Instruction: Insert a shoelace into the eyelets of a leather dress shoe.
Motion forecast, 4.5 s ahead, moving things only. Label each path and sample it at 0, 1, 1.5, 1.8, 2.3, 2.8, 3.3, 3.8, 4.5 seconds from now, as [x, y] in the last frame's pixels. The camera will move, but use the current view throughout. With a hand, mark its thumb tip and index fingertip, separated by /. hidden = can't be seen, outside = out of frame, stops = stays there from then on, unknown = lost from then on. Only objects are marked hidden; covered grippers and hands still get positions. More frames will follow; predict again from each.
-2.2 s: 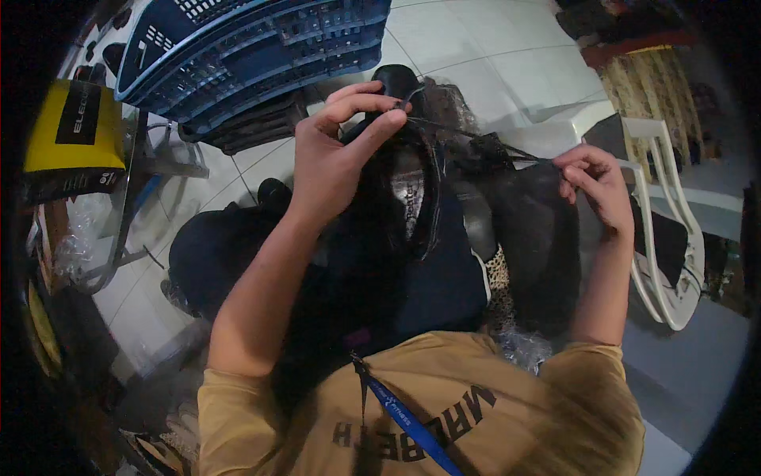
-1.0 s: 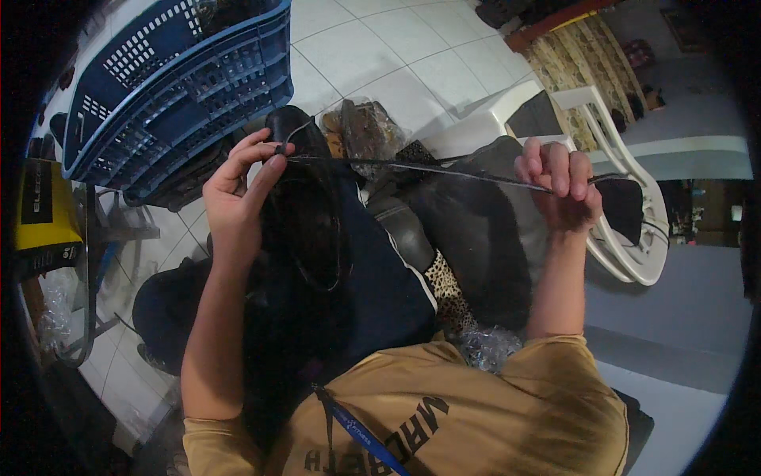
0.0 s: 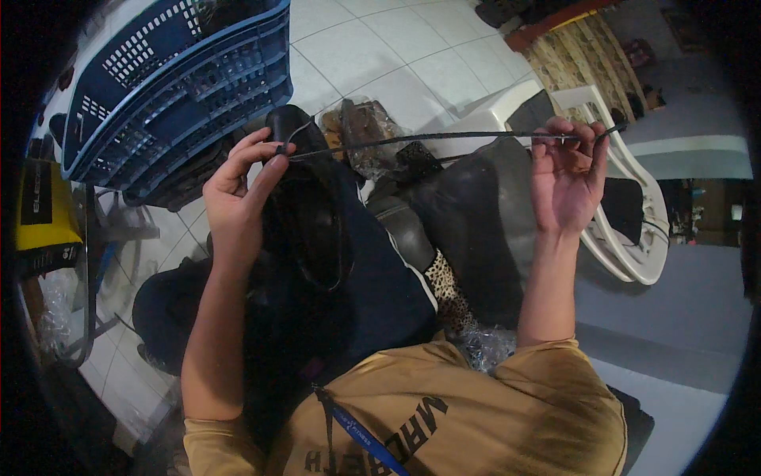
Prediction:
black shoelace: [434, 136] [381, 165] [313, 139] [309, 146] [303, 143] [301, 146] [297, 143] [291, 147] [243, 149]
left hand: [278, 159]/[284, 150] [306, 157]/[301, 144] [306, 162]/[302, 149] [297, 161]/[298, 149] [293, 160]/[292, 137] [292, 159]/[295, 137] [289, 158]/[272, 120] [278, 150]/[262, 120] [169, 157]/[166, 135]
right hand: [611, 147]/[598, 128] [565, 128]/[545, 116] [314, 149]/[327, 153] [312, 151]/[326, 151] [309, 150]/[329, 151] [305, 154]/[321, 143] [301, 153]/[321, 140] [297, 161]/[292, 125] [296, 160]/[294, 131]

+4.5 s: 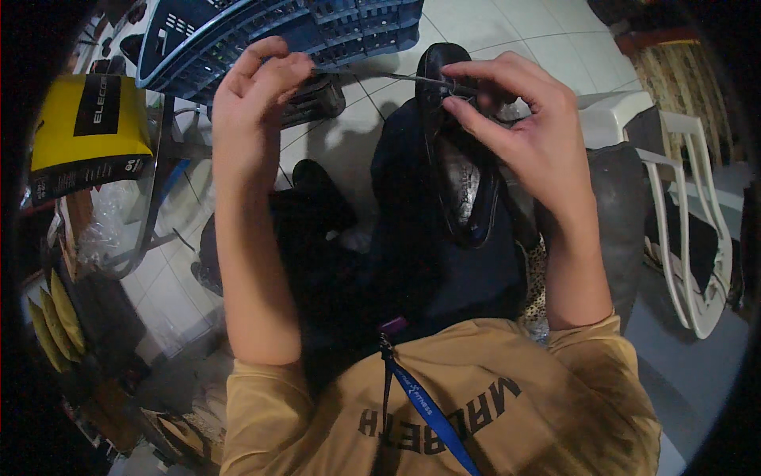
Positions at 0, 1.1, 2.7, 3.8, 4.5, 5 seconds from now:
black shoelace: [392, 76] [446, 89] [442, 91] [443, 92] [448, 96] [429, 90]
left hand: [294, 67]/[286, 46] [404, 88]/[405, 63] [408, 95]/[436, 78] [426, 101]/[429, 81] [427, 104]/[440, 88] [406, 93]/[409, 66]
right hand: [456, 104]/[457, 73] [497, 99]/[470, 58] [488, 100]/[489, 61] [480, 97]/[479, 81] [461, 108]/[458, 73] [453, 107]/[455, 77]

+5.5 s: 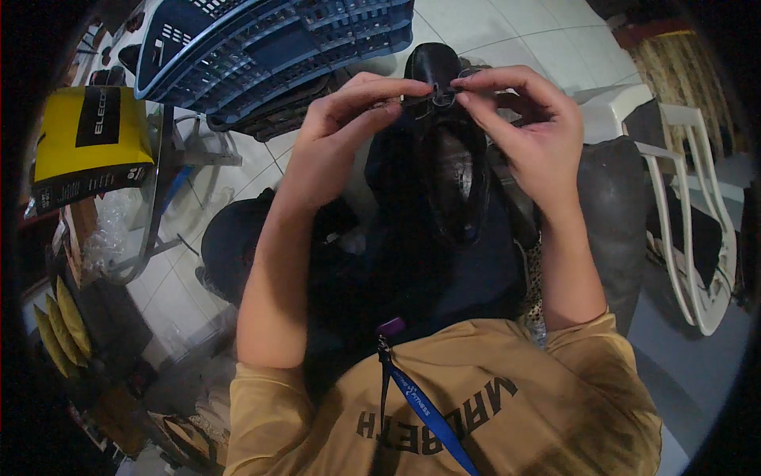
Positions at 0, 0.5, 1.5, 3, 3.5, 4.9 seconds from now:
black shoelace: [439, 96] [443, 93] [442, 92] [437, 94] [440, 93] [452, 86]
left hand: [400, 108]/[421, 88] [401, 109]/[427, 89] [429, 106]/[439, 77] [424, 105]/[423, 76] [419, 100]/[420, 76] [421, 97]/[428, 76]
right hand: [467, 97]/[464, 82] [471, 109]/[462, 71] [467, 104]/[468, 63] [457, 105]/[454, 83] [466, 100]/[447, 64] [487, 87]/[480, 51]

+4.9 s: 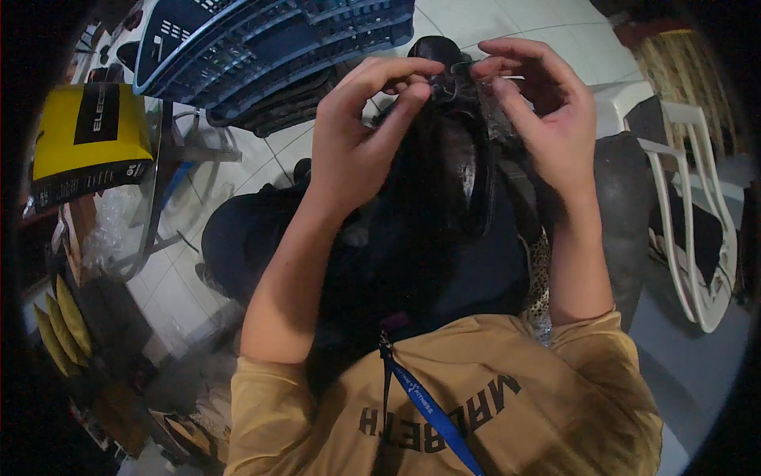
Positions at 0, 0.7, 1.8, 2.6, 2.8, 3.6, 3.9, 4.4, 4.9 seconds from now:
black shoelace: [454, 79] [443, 84] [442, 84] [444, 81] [444, 82] [448, 87] [444, 89] [436, 87] [449, 88]
left hand: [423, 90]/[430, 69] [424, 89]/[423, 73] [421, 86]/[421, 74] [419, 85]/[420, 72] [418, 87]/[419, 73] [424, 93]/[423, 79] [422, 99]/[428, 79] [408, 96]/[423, 73] [431, 108]/[439, 76]
right hand: [490, 80]/[483, 44] [460, 91]/[448, 55] [469, 88]/[458, 61] [459, 86]/[458, 67] [458, 87]/[458, 70] [466, 93]/[456, 60] [469, 100]/[458, 73] [450, 108]/[446, 73] [455, 113]/[456, 56]

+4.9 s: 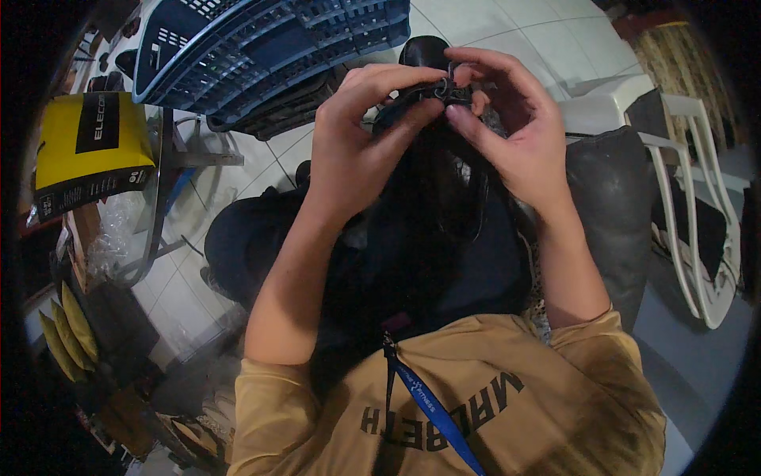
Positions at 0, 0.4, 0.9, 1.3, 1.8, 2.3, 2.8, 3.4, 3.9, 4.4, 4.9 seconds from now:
black shoelace: [445, 87] [447, 84] [446, 53] [450, 44] [416, 63] [413, 58] [428, 87] [441, 80] [451, 81] [441, 41] [415, 64]
left hand: [428, 108]/[434, 76] [421, 107]/[428, 74] [424, 100]/[428, 71] [424, 104]/[431, 80] [418, 99]/[417, 78] [418, 105]/[414, 81] [407, 101]/[399, 69] [425, 111]/[429, 76] [430, 103]/[430, 76] [423, 111]/[428, 86] [422, 113]/[423, 87]
right hand: [451, 112]/[450, 55] [450, 106]/[449, 58] [452, 77]/[447, 45] [458, 45]/[457, 23] [432, 93]/[431, 70] [436, 101]/[433, 82] [446, 99]/[447, 76] [460, 87]/[444, 63] [462, 76]/[444, 53] [457, 77]/[446, 51] [441, 75]/[431, 46]

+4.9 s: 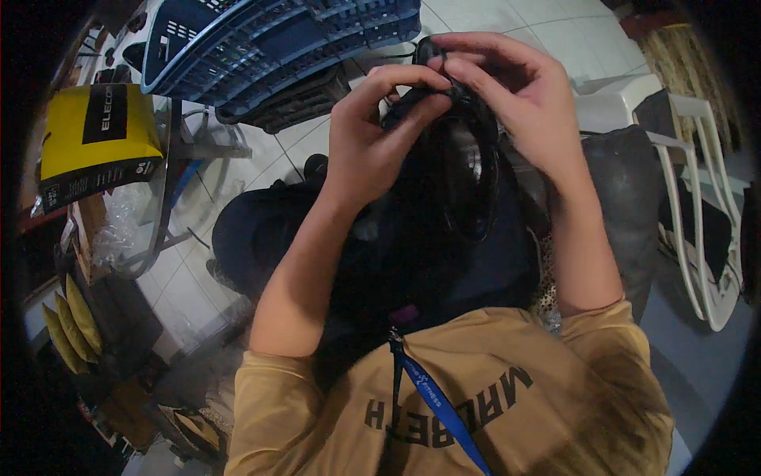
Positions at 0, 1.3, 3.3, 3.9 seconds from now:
black shoelace: [428, 57] [469, 98] [420, 88] [437, 81]
left hand: [434, 106]/[436, 80] [439, 105]/[453, 85] [421, 104]/[421, 81] [435, 116]/[435, 90]
right hand: [454, 68]/[444, 39] [482, 103]/[488, 66] [467, 156]/[476, 81] [499, 166]/[491, 97]

